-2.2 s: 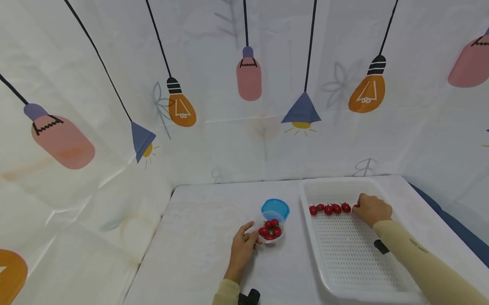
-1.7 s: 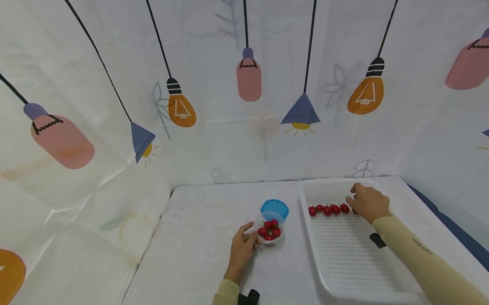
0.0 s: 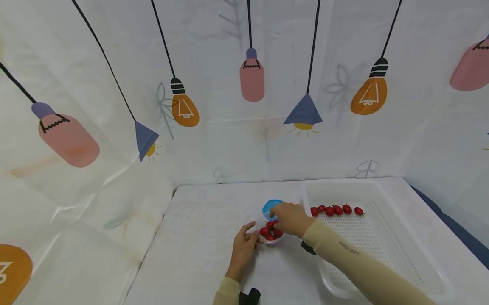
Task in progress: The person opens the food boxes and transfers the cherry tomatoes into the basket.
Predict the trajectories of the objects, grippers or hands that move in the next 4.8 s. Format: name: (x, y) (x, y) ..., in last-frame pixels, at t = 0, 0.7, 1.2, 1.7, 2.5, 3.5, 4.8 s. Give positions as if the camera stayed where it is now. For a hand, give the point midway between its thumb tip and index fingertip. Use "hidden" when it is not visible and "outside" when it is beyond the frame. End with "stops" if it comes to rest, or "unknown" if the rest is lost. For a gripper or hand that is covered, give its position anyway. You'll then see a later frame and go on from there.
red cherry tomato: (270, 225) (270, 225) (271, 223) (271, 212) (314, 201) (335, 231) (335, 231)
right hand: (274, 226) (272, 232) (271, 229) (270, 219) (315, 205) (360, 218) (317, 207)

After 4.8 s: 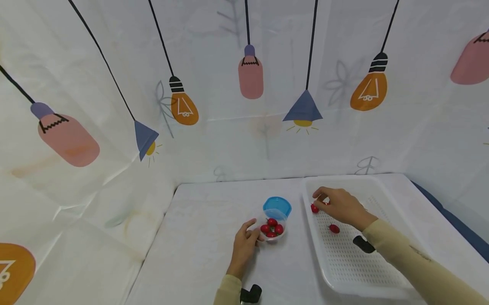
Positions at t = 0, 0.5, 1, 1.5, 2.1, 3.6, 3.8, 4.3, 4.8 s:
red cherry tomato: (265, 229) (265, 229) (265, 229) (265, 229) (264, 227) (262, 224) (262, 223) (267, 214) (280, 205)
right hand: (317, 204) (289, 203) (273, 209) (265, 220) (264, 228) (261, 229) (261, 227) (267, 218) (280, 209)

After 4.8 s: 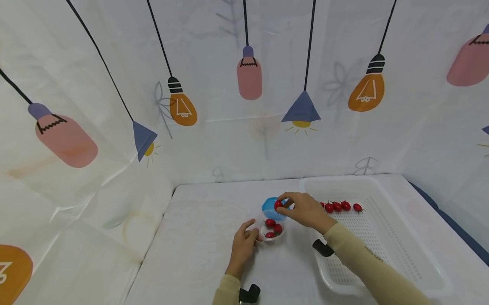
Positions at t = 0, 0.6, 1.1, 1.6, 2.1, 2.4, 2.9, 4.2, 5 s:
red cherry tomato: (278, 206) (300, 195) (316, 196) (318, 211) (316, 217) stops
right hand: (278, 209) (301, 198) (318, 198) (321, 218) (319, 221) (320, 220) (312, 205) (270, 221) (269, 238)

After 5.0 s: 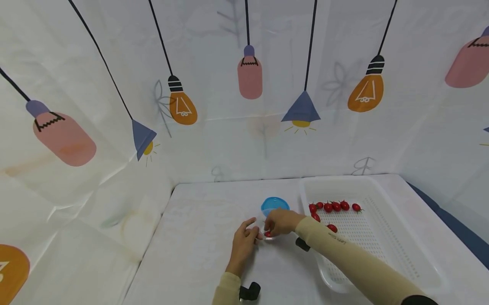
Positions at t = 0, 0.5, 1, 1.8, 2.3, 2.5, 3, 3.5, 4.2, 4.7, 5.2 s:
red cherry tomato: (268, 234) (267, 233) (266, 232) (263, 223) (263, 216) (263, 212) (270, 205) (284, 199) (301, 189) (312, 189) (317, 198)
right hand: (269, 237) (269, 238) (268, 237) (264, 228) (264, 220) (265, 217) (271, 208) (286, 201) (303, 194) (315, 194) (322, 202)

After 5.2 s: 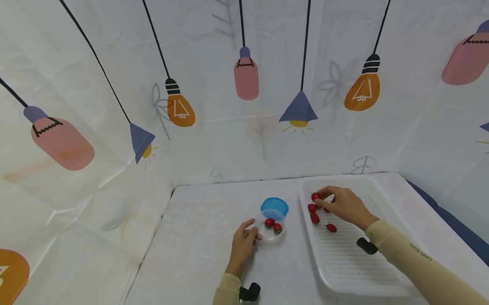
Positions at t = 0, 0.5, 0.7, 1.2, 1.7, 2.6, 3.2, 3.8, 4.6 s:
red cherry tomato: (316, 197) (320, 209) (321, 212) stops
red cherry tomato: (270, 223) (270, 223) (270, 223) (270, 223) (270, 223) (270, 223) (270, 223) (267, 222) (264, 231)
right hand: (320, 201) (326, 213) (328, 217) (327, 215) (317, 206) (279, 200) (266, 214) (266, 225) (264, 235)

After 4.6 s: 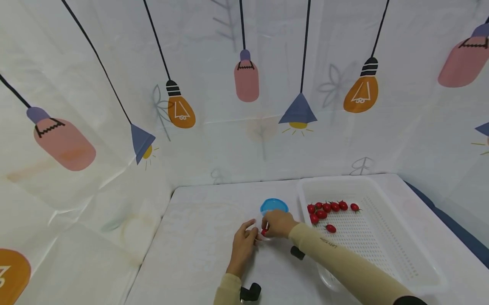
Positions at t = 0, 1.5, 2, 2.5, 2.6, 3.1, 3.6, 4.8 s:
red cherry tomato: (264, 232) (268, 230) (264, 229) (263, 229) (263, 229) (265, 231) (265, 230) (282, 201)
right hand: (265, 236) (264, 225) (266, 227) (264, 234) (263, 234) (264, 235) (264, 235) (282, 205)

